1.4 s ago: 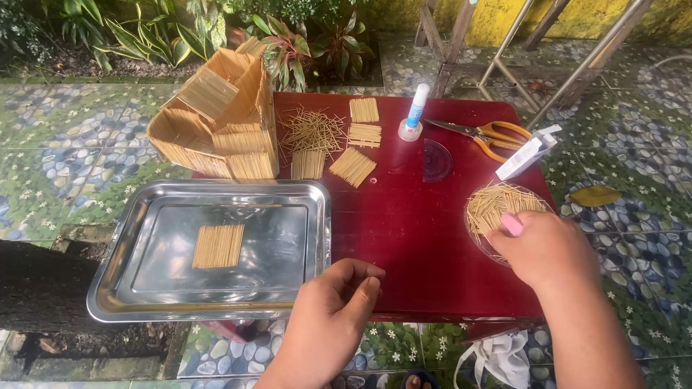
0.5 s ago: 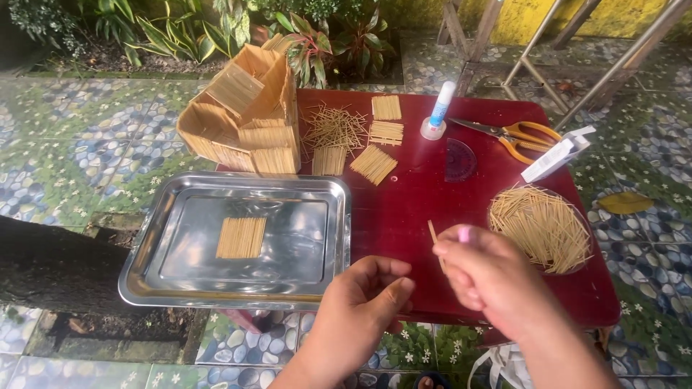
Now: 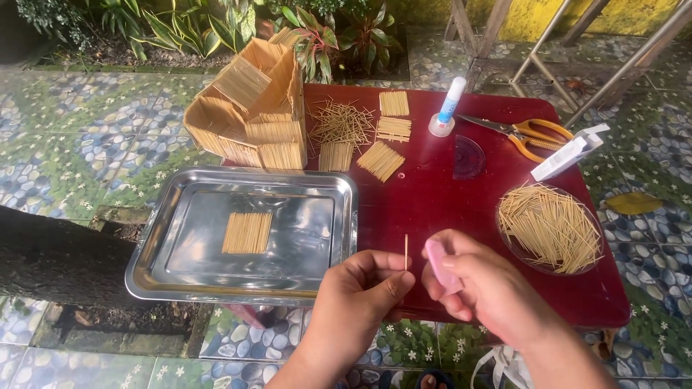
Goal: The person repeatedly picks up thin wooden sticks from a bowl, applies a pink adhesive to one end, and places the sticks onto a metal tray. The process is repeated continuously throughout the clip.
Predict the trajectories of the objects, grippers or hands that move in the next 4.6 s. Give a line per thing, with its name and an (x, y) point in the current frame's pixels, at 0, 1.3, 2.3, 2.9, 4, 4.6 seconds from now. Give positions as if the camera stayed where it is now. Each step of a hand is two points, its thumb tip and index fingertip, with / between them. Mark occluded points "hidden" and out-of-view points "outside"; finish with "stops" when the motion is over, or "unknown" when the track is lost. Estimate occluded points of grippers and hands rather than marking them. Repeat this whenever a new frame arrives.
small pink block: (441, 264) (424, 267) (417, 275) (429, 251) (428, 246) (440, 277)
thin wooden stick: (407, 255) (413, 266) (402, 263) (414, 272) (410, 272) (408, 277)
left hand: (410, 277)/(409, 269) (411, 284)/(410, 296) (408, 274)/(406, 288) (414, 293)/(412, 296) (403, 288)/(413, 300) (405, 281)/(418, 294)
right hand: (443, 258)/(429, 265) (418, 271)/(408, 282) (420, 280)/(410, 296) (426, 255)/(429, 283) (427, 252)/(439, 282) (406, 320)/(406, 250)

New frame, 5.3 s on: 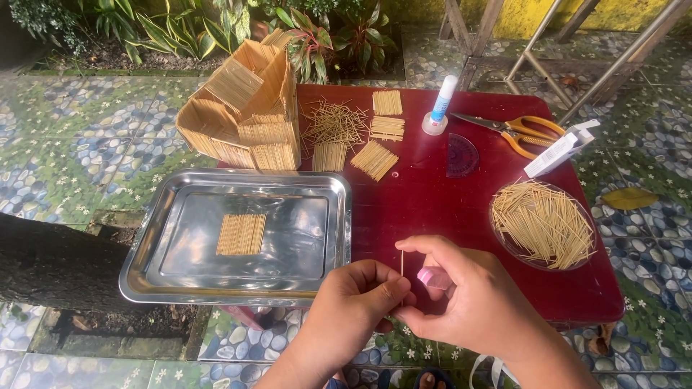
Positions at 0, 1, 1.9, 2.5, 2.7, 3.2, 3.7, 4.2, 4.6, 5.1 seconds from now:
right hand: (399, 313)/(400, 251) (402, 308)/(403, 250) (403, 307)/(402, 250) (403, 313)/(401, 250) (405, 307)/(401, 252) (404, 309)/(400, 250) (406, 309)/(400, 250) (405, 309)/(402, 250) (405, 307)/(401, 249) (392, 320)/(400, 233)

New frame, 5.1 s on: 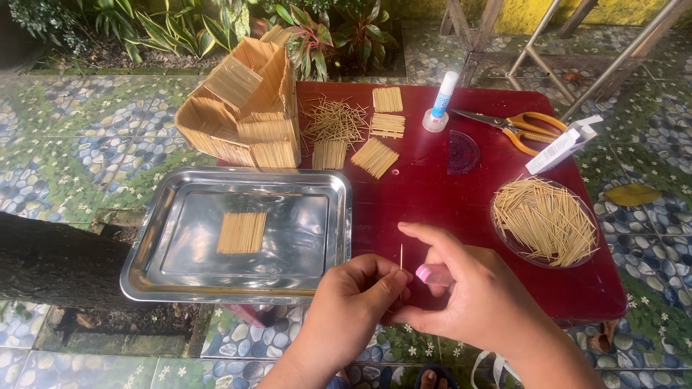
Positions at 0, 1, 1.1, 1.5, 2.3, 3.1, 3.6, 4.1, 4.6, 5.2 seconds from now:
small pink block: (430, 273) (485, 240) (483, 241) (480, 242) (478, 242) (571, 223) (563, 220) (576, 220) (575, 216) (433, 258)
thin wooden stick: (401, 265) (309, 232) (301, 230) (272, 219) hidden hidden hidden hidden hidden hidden
left hand: (402, 275)/(405, 290) (276, 236)/(277, 244) (273, 237)/(271, 238) (268, 234)/(262, 234) (269, 227)/(265, 231) (348, 229)/(346, 247) (358, 239)/(359, 260) (374, 247)/(375, 266) (379, 250)/(380, 267) (389, 254)/(396, 267)
right hand: (394, 318)/(401, 230) (465, 254)/(466, 208) (464, 252)/(464, 210) (462, 252)/(460, 211) (460, 253)/(457, 213) (539, 235)/(569, 218) (543, 224)/(560, 221) (548, 227)/(576, 218) (558, 215)/(560, 222) (417, 276)/(411, 275)

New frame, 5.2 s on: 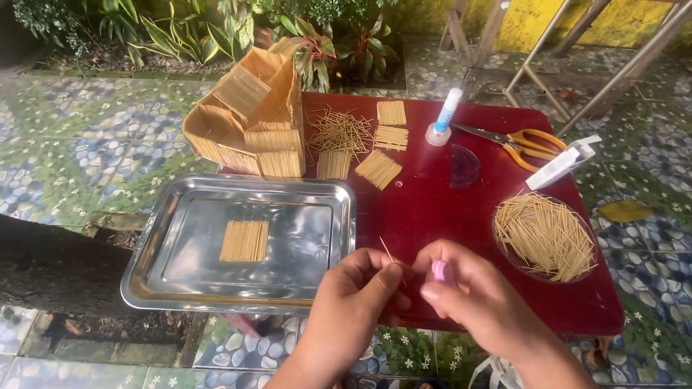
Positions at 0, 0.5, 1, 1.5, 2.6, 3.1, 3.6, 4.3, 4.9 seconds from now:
small pink block: (441, 270) (452, 269) (425, 284) (426, 267) (428, 287) (429, 276) (441, 263) (438, 272) (445, 279)
thin wooden stick: (389, 255) (406, 263) (418, 266) (412, 279) hidden (398, 267) (413, 283) (412, 283) (405, 283)
left hand: (397, 266)/(404, 279) (411, 285)/(403, 283) (416, 289)/(411, 294) (410, 294)/(408, 299) (400, 280)/(394, 292) (402, 283)/(403, 286) (414, 299)/(411, 309) (410, 296)/(410, 315) (406, 287)/(410, 300)
right hand: (425, 288)/(418, 287) (428, 294)/(423, 255) (423, 287)/(436, 314) (424, 274)/(431, 301) (426, 298)/(408, 300) (430, 281)/(432, 305) (444, 267)/(442, 296) (446, 276)/(450, 305) (410, 333)/(410, 252)

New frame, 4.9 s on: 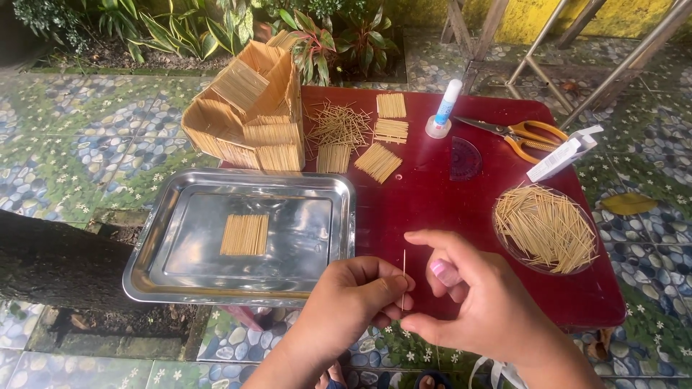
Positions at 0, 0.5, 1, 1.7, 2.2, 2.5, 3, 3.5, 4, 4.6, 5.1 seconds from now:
small pink block: (444, 271) (439, 277) (437, 277) (440, 275) (448, 279) (460, 266) (487, 242) (596, 227) (572, 224) (572, 227) (578, 226)
thin wooden stick: (404, 276) (408, 277) (408, 277) (408, 276) (407, 270) (401, 248) hidden hidden hidden hidden hidden
left hand: (405, 280)/(409, 292) (407, 284)/(414, 293) (411, 283)/(412, 293) (407, 282)/(405, 293) (401, 273)/(398, 287) (387, 256)/(392, 261) (348, 148)/(363, 149) (380, 245)/(394, 246) (383, 255)/(398, 258) stops
right hand: (409, 325)/(409, 244) (401, 316)/(404, 252) (404, 319)/(407, 254) (412, 315)/(415, 257) (411, 294)/(412, 260) (435, 267)/(431, 247) (470, 246)/(465, 234) (584, 238)/(580, 234) (557, 234)/(561, 233) (548, 236)/(567, 240) (561, 230)/(564, 247)

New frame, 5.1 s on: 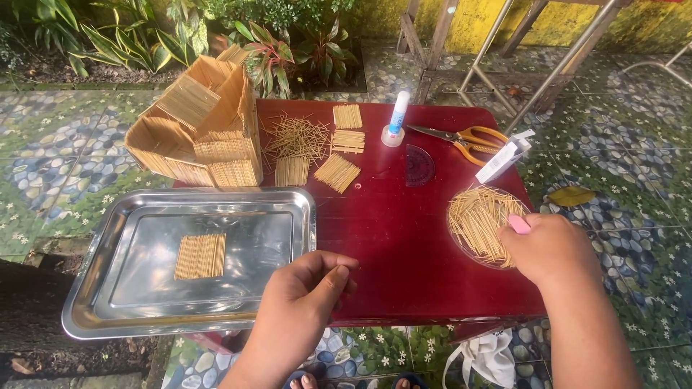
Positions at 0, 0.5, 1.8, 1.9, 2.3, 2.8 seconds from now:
small pink block: (519, 224) (403, 264) (419, 253) (421, 252) (436, 245) (447, 245)
left hand: (341, 268)/(356, 269) (358, 270)/(364, 261) (403, 376)/outside outside outside outside
right hand: (505, 229)/(510, 243) (373, 275)/(378, 294) (398, 259)/(392, 264) (401, 259)/(393, 264) (414, 252)/(405, 259) (423, 249)/(415, 260)

